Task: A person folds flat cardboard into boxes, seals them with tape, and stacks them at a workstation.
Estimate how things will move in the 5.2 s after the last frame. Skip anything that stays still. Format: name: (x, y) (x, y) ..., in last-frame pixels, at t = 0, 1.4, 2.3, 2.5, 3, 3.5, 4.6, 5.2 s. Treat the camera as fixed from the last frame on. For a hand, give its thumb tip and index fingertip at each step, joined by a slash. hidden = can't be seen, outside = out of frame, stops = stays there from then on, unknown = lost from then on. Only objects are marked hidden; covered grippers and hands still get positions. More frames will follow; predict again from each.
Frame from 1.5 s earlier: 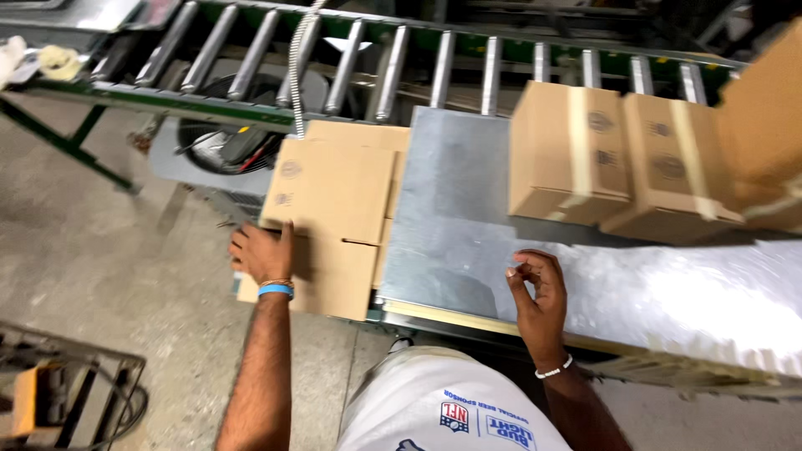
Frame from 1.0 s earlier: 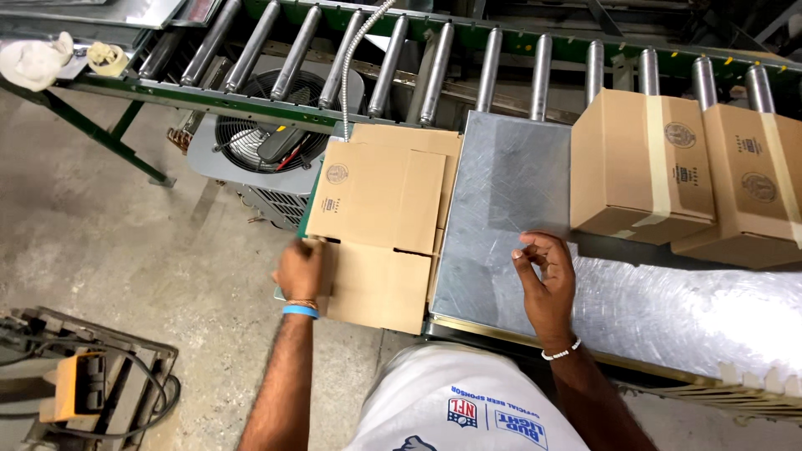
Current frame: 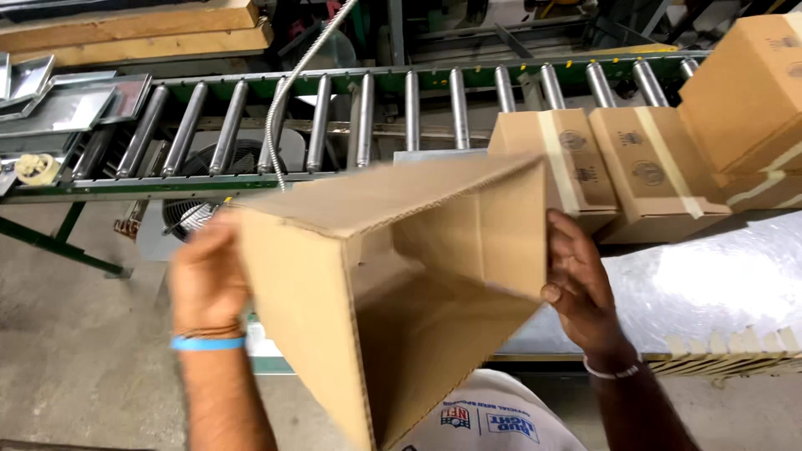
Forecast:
cardboard box: (391, 288) (590, 310) (572, 302) (568, 303) (562, 274) (562, 274) (569, 271) (573, 272)
left hand: (224, 233)/(228, 218) (525, 293)/(491, 315) (514, 324)/(458, 245) (518, 307)/(449, 232) (519, 292)/(527, 260) (527, 302)/(522, 258) (536, 299)/(525, 253) (537, 296)/(528, 250)
right hand: (547, 285)/(558, 208) outside/(640, 309) (618, 317)/(695, 229) (612, 299)/(634, 238) (590, 278)/(583, 234) (703, 326)/(706, 306) (661, 335)/(654, 330) (664, 343)/(663, 334)

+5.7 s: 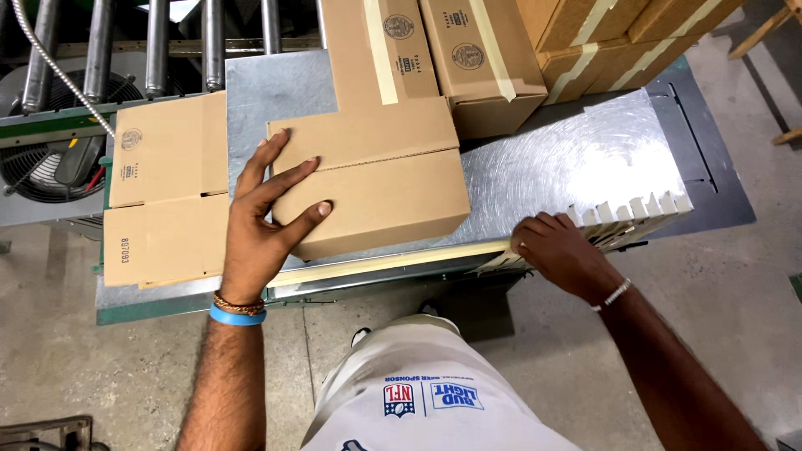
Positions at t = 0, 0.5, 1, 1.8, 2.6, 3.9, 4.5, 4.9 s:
strip of masking tape: (499, 259) (495, 288) (459, 299) (381, 189) (375, 187) (350, 140) (355, 151) (354, 152)
left hand: (334, 207)/(317, 157) (330, 206)/(316, 159) (332, 199)/(319, 156) (343, 175)/(339, 145) (386, 209)/(370, 193) (261, 155)/(254, 153) (270, 157)/(266, 156) (272, 162)/(275, 166)
right hand: (515, 249)/(517, 250) (526, 295)/(531, 296) (469, 258)/(468, 262) (366, 122)/(380, 113) (365, 124)/(394, 94) (404, 121)/(466, 65) (411, 137)/(452, 72) (410, 140)/(448, 71)

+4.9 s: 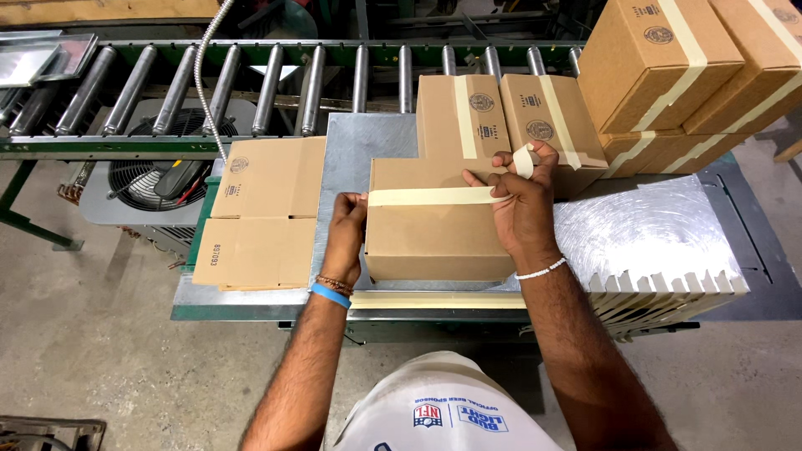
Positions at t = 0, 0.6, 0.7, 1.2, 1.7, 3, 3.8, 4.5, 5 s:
strip of masking tape: (441, 195) (458, 181) (456, 182) (452, 193) (452, 193) (443, 200) (442, 202) (440, 201) (438, 208)
left hand: (365, 197)/(365, 200) (399, 215)/(392, 178) (396, 215)/(389, 178) (393, 212)/(388, 178) (392, 213)/(387, 179) (395, 217)/(385, 176) (443, 234)/(404, 187) (408, 227)/(370, 189) (395, 254)/(345, 211)
right hand: (494, 190)/(532, 140) (525, 169)/(577, 147) (540, 168)/(589, 154) (553, 179)/(560, 188) (555, 179)/(564, 185) (514, 209)/(513, 207) (513, 208)/(511, 211) (507, 222)/(497, 226) (525, 206)/(511, 201)

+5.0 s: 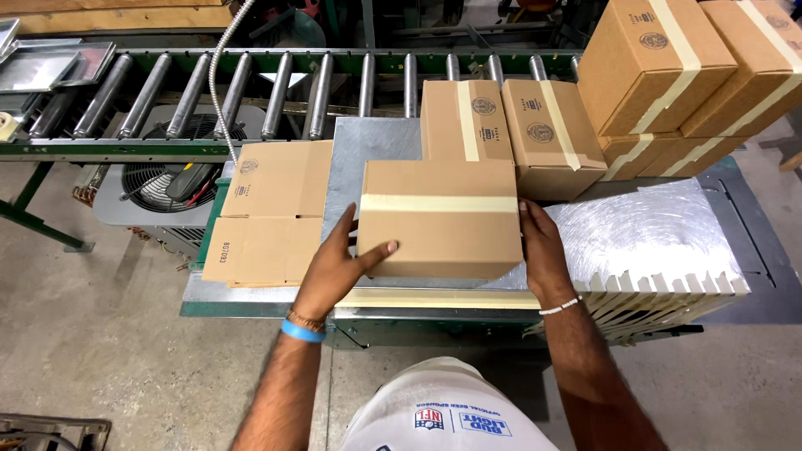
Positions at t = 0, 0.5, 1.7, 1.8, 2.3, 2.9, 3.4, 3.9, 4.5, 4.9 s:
cardboard box: (440, 217) (440, 270) (453, 237) (454, 235) (457, 233) (459, 236) (454, 229) (449, 234) stops
strip of masking tape: (440, 203) (443, 275) hidden hidden hidden hidden hidden hidden hidden hidden
left hand: (397, 245)/(349, 204) (374, 286)/(355, 249) (397, 252)/(375, 219) (398, 258)/(376, 216) (397, 263)/(378, 212) (415, 260)/(408, 224) (426, 255)/(393, 213) (421, 252)/(408, 210) (415, 248)/(415, 221) (415, 250)/(413, 223)
right hand: (525, 202)/(511, 197) (519, 238)/(510, 232) (520, 255)/(515, 215) (524, 266)/(520, 216) (533, 230)/(513, 181) (512, 213)/(497, 175) (531, 191)/(523, 176) (494, 236)/(502, 215) (604, 277)/(602, 263) (588, 297)/(582, 281)

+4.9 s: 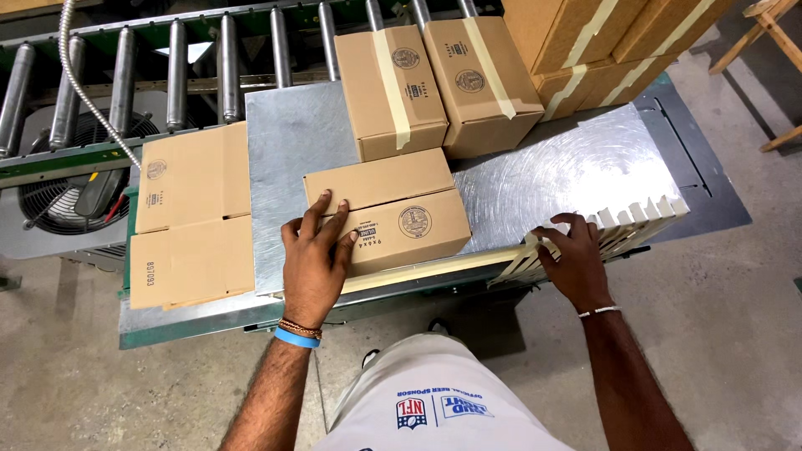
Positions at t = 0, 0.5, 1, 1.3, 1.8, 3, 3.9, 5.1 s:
strip of masking tape: (520, 257) (520, 257) (521, 255) (521, 254) (518, 260) (379, 239) (389, 184) (368, 184)
left hand: (355, 236)/(348, 206) (355, 234)/(349, 205) (357, 234)/(350, 204) (356, 233)/(349, 204) (353, 235)/(349, 205) (352, 230)/(347, 201) (390, 210)/(385, 207) (326, 231)/(314, 232)
right hand: (541, 244)/(533, 229) (540, 245)/(536, 232) (537, 232)/(536, 233) (543, 231)/(537, 233) (539, 243)/(535, 244) (418, 189)/(425, 182) (386, 199)/(407, 134) (406, 167)/(442, 121)

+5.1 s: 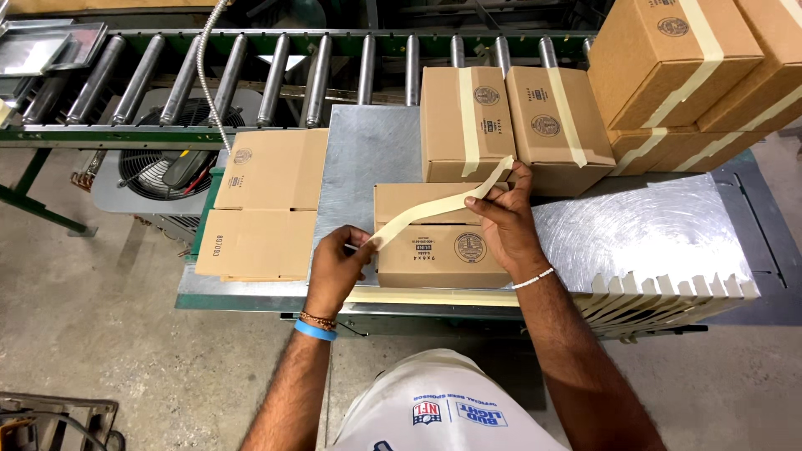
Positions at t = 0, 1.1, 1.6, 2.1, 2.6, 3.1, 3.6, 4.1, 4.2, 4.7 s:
strip of masking tape: (432, 208) (433, 218) (437, 216) (452, 213) (451, 218) (456, 208) (456, 212) (455, 207) (455, 210) (451, 222)
left hand: (385, 244)/(373, 243) (373, 217)/(374, 218) (398, 224)/(386, 194) (413, 240)/(401, 203) stops
right hand: (471, 199)/(514, 163) (477, 219)/(500, 176) (477, 216)/(500, 176) (523, 211)/(548, 203) (531, 210)/(535, 212) (533, 192)/(541, 188) (542, 204)/(543, 203) (530, 189)/(538, 193) (534, 194)/(542, 197) (527, 212)/(533, 216)

